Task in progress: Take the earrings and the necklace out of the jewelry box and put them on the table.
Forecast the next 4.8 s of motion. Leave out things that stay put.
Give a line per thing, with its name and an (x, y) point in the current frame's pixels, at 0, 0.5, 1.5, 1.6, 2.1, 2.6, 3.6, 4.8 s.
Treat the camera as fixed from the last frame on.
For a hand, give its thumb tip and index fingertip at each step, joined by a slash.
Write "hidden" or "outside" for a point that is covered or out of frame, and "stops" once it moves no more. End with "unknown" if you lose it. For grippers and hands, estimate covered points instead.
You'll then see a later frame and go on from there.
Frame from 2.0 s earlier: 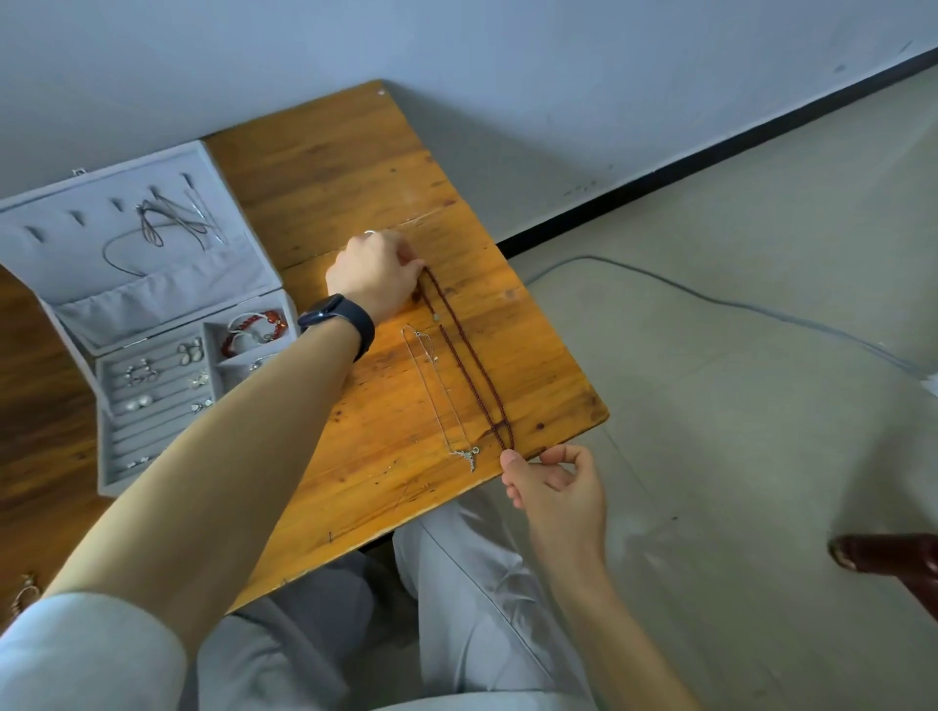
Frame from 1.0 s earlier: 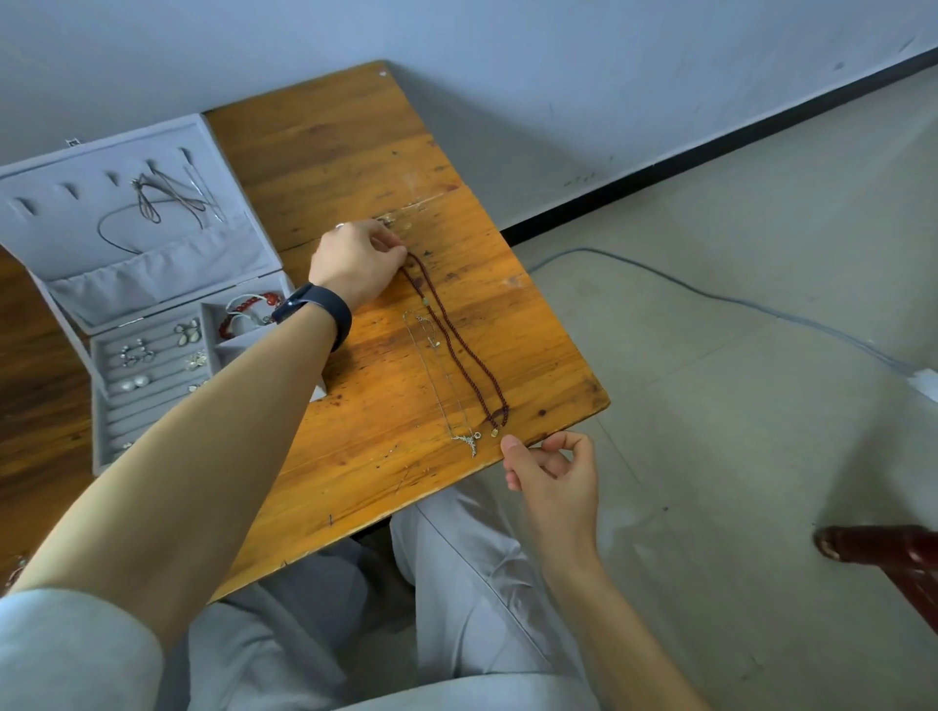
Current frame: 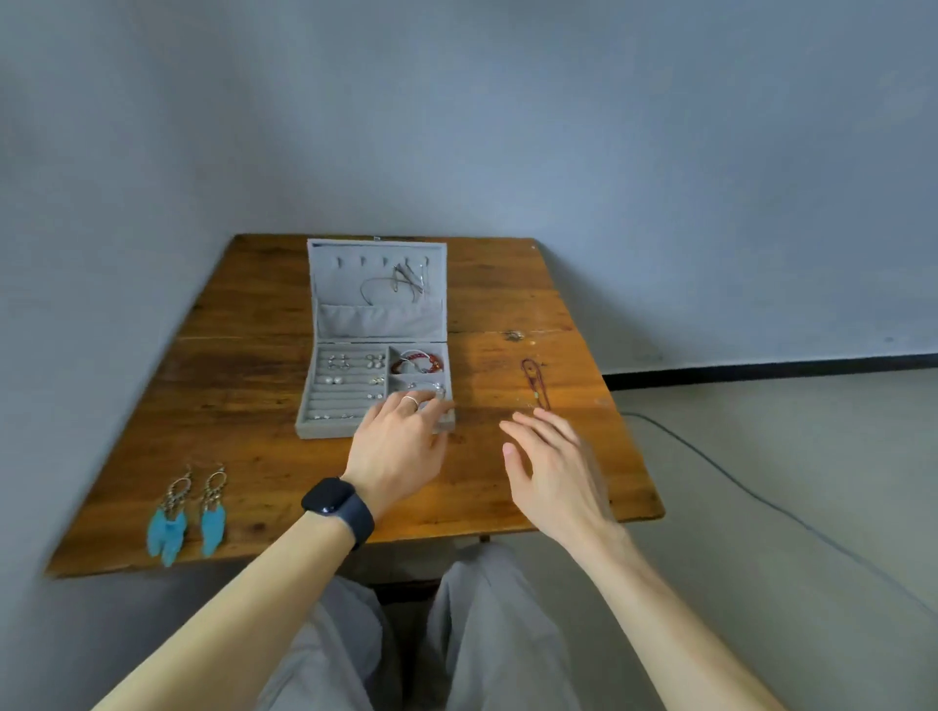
thin cord necklace with white disc pendant: (396, 281) (396, 281) (376, 259) (371, 244) (357, 173) (394, 320) (413, 416) (584, 453)
left hand: (446, 427)/(451, 394) (340, 368)/(347, 333) (317, 320)/(296, 278) (320, 315)/(293, 273) (360, 181)/(324, 117) (386, 188)/(394, 183) (355, 314)/(356, 325) (529, 369)/(525, 365)
right hand: (512, 443)/(505, 424) (422, 361)/(421, 342) (401, 207)/(402, 215) (398, 185)/(400, 194) (374, 78)/(373, 94) (369, 159)/(388, 156) (498, 539)/(481, 527) (651, 566)/(646, 566)

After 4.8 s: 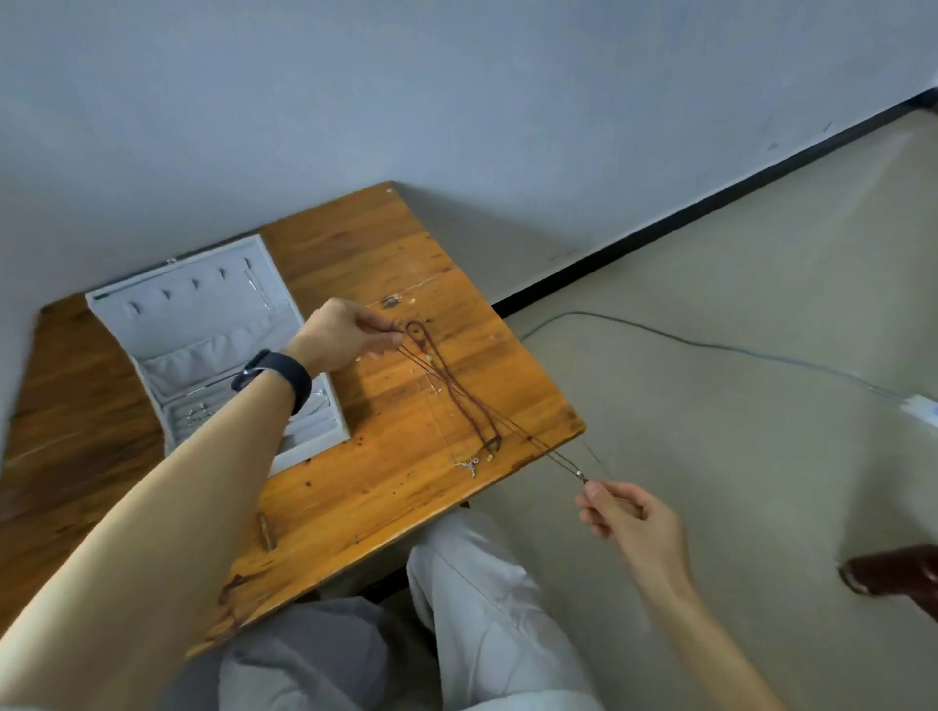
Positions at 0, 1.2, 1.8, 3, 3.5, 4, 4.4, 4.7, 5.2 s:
thin cord necklace with white disc pendant: (487, 409) (470, 367) (469, 374) (479, 343) stops
left hand: (405, 341)/(401, 338) (434, 284)/(420, 286) (426, 292)/(420, 280) (229, 468)/(224, 419) (130, 429)/(112, 387) (140, 358)/(117, 343) (134, 369)/(118, 345) (144, 373)/(118, 346) (142, 374)/(122, 348)
right hand: (590, 488)/(587, 489) (526, 437)/(530, 427) (530, 441)/(534, 425) (345, 415)/(334, 392) (258, 331)/(252, 307) (255, 293)/(260, 279) (255, 286)/(265, 286) (266, 285)/(277, 284) (233, 220)/(235, 222)

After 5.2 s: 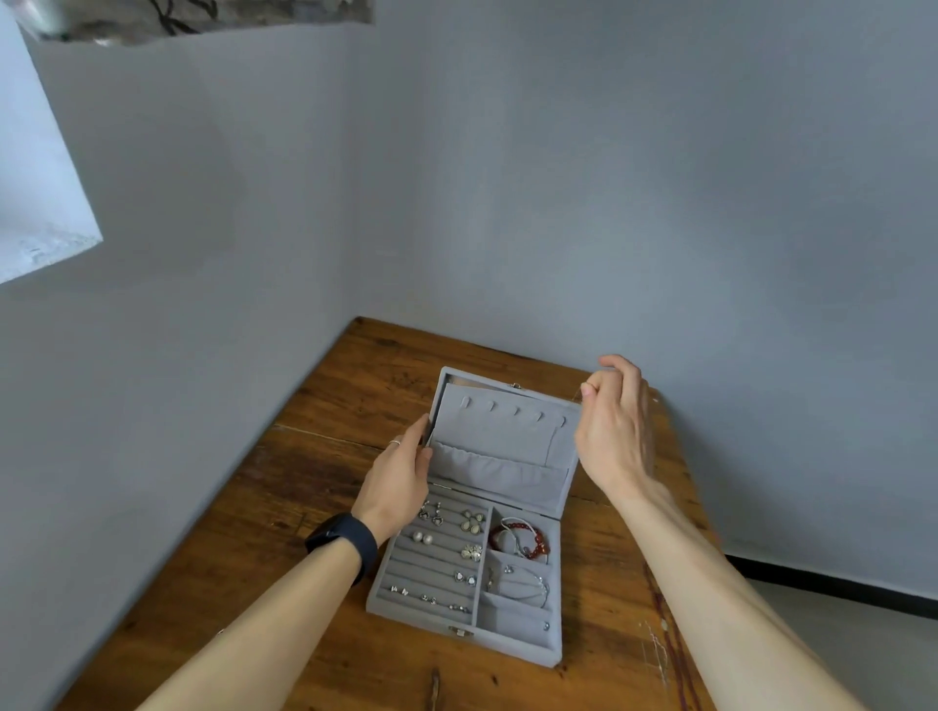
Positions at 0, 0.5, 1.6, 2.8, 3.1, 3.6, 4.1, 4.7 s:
silver chain necklace with oval pendant: (558, 432) (569, 412) (511, 685) (504, 661) (542, 682) (671, 702) (704, 700) (689, 695)
left hand: (426, 448)/(424, 414) (528, 396)/(509, 334) (534, 618)/(544, 656) (496, 557)/(510, 560) (542, 581)/(544, 591) (697, 587)/(690, 608) (759, 595)/(744, 593) (736, 597)/(724, 591)
right hand: (593, 392)/(592, 393) (615, 356)/(613, 358) (551, 689)/(537, 692) outside outside outside outside outside

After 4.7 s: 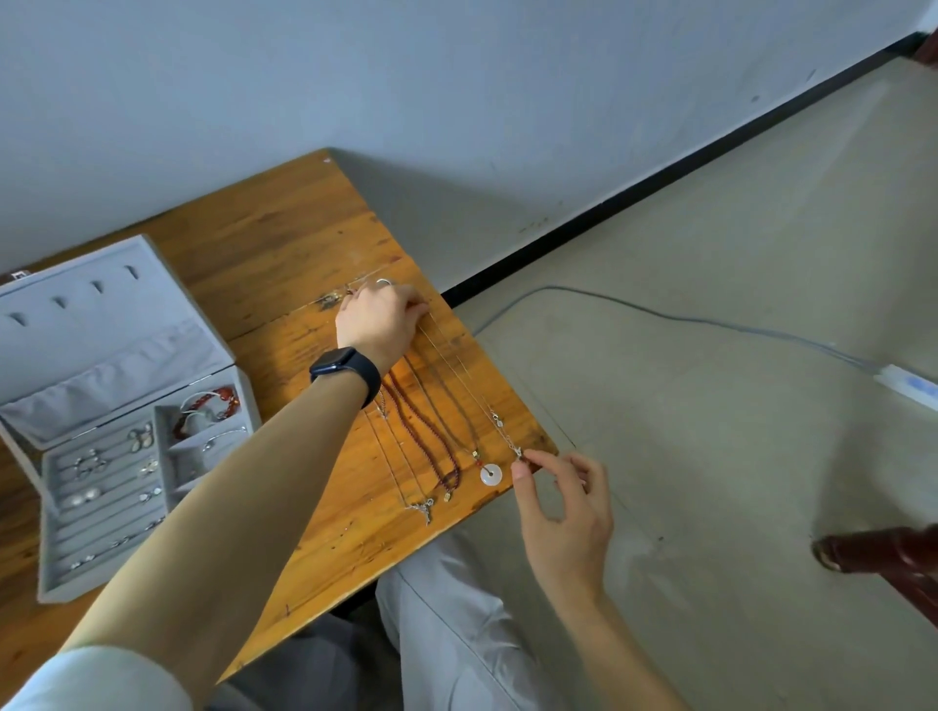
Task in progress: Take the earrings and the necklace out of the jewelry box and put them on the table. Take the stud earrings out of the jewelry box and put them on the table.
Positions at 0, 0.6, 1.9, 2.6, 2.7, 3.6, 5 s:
silver chain necklace with oval pendant: (472, 387) (473, 386) (512, 334) stops
silver drop earring: hidden hidden (57, 475) (57, 475) (57, 475) (33, 473) (76, 709)
silver drop earring: hidden hidden (93, 455) (93, 455) (93, 455) (65, 454) (94, 697)
left hand: (421, 302)/(420, 303) (420, 296)/(421, 304) (79, 581)/(65, 526) (31, 465)/(39, 452) (42, 459)/(51, 447) (13, 467)/(26, 462) (54, 695)/(71, 668)
right hand: (520, 465)/(527, 456) (518, 472)/(525, 458) (196, 513)/(181, 477) (76, 447)/(83, 431) (68, 449)/(82, 433) (54, 437)/(73, 436) (99, 680)/(84, 673)

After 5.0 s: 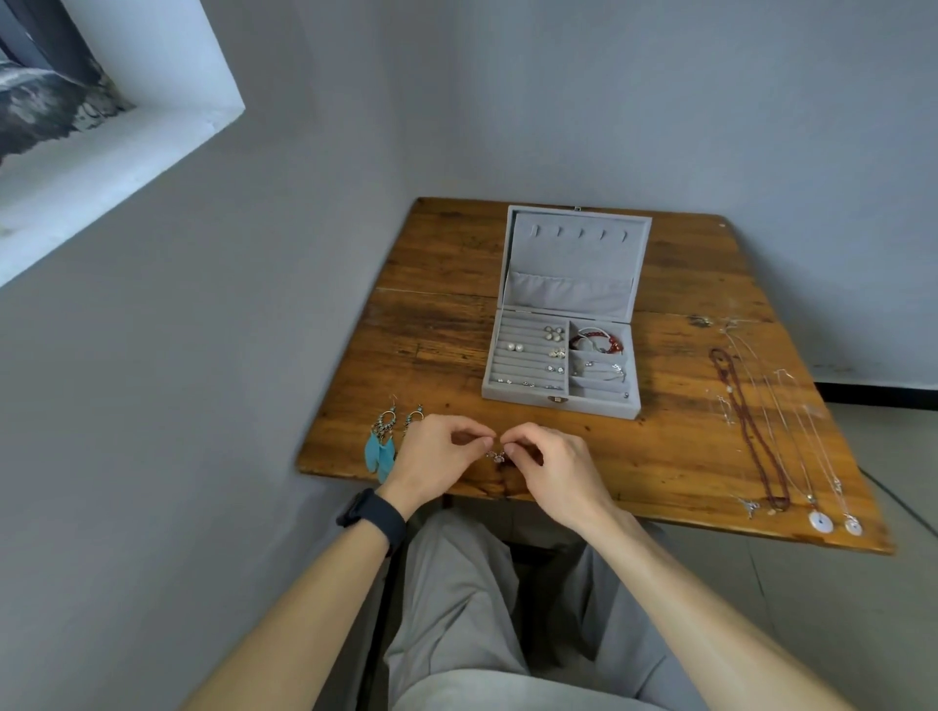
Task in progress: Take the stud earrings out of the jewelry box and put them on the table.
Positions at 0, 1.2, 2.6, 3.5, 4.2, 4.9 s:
silver drop earring: (492, 453) (500, 428) stops
silver drop earring: (501, 454) (511, 428) stops
pearl drop earring: (548, 333) (548, 333) (548, 333) (548, 333) (551, 328) (533, 375)
pearl drop earring: (558, 334) (558, 334) (558, 334) (558, 334) (560, 330) (570, 384)
left hand: (490, 437)/(497, 430) (505, 410)/(504, 404) (496, 431)/(494, 419) (530, 329)/(535, 313) (547, 317)/(550, 311) (533, 368)/(533, 365)
right hand: (510, 447)/(501, 438) (524, 421)/(522, 408) (521, 457)/(522, 436) (577, 335)/(573, 326) (564, 323)/(557, 319) (575, 379)/(571, 379)

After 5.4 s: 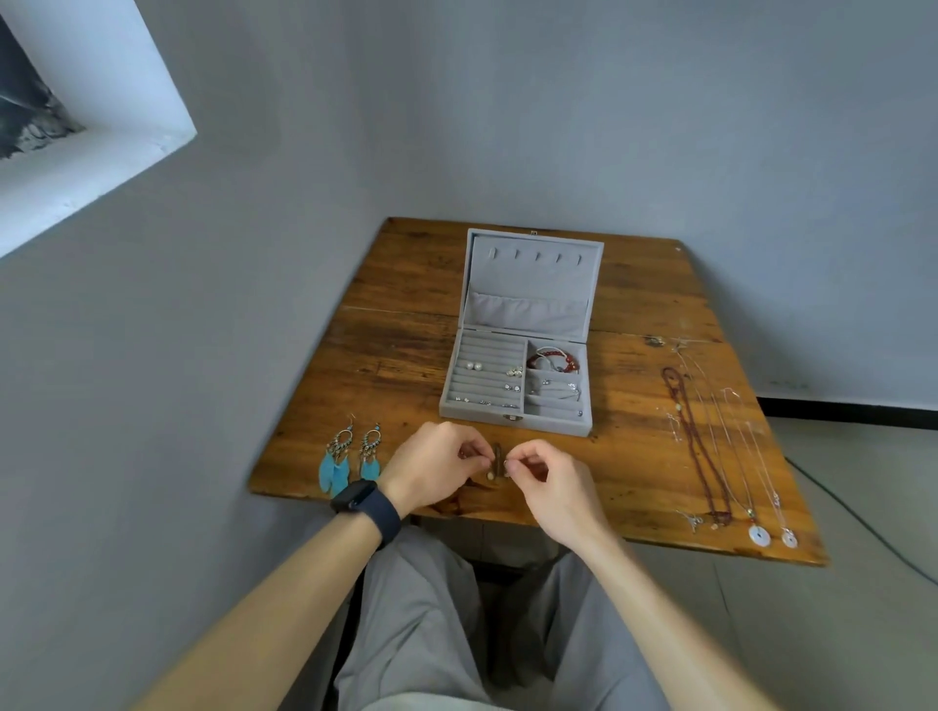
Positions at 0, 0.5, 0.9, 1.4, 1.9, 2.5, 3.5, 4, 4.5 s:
pearl stud earring: (469, 365) (469, 365) (469, 365) (469, 365) (469, 365) (469, 365) (469, 365) (508, 441) (515, 464)
pearl stud earring: (478, 367) (478, 367) (478, 367) (478, 367) (478, 367) (478, 367) (476, 366) (543, 461) (526, 468)
left hand: (488, 456)/(495, 453) (492, 437)/(495, 435) (493, 431)/(496, 428) (455, 442)/(464, 411) (454, 465)/(449, 416) (450, 458)/(449, 413) (467, 359)/(468, 353) (506, 440)/(505, 429) (511, 464)/(507, 458)
right hand: (509, 463)/(504, 461) (506, 443)/(504, 439) (505, 438)/(505, 430) (507, 457)/(512, 441) (497, 455)/(503, 440) (514, 459)/(512, 433) (479, 361)/(478, 354) (542, 470)/(541, 464) (526, 473)/(531, 469)

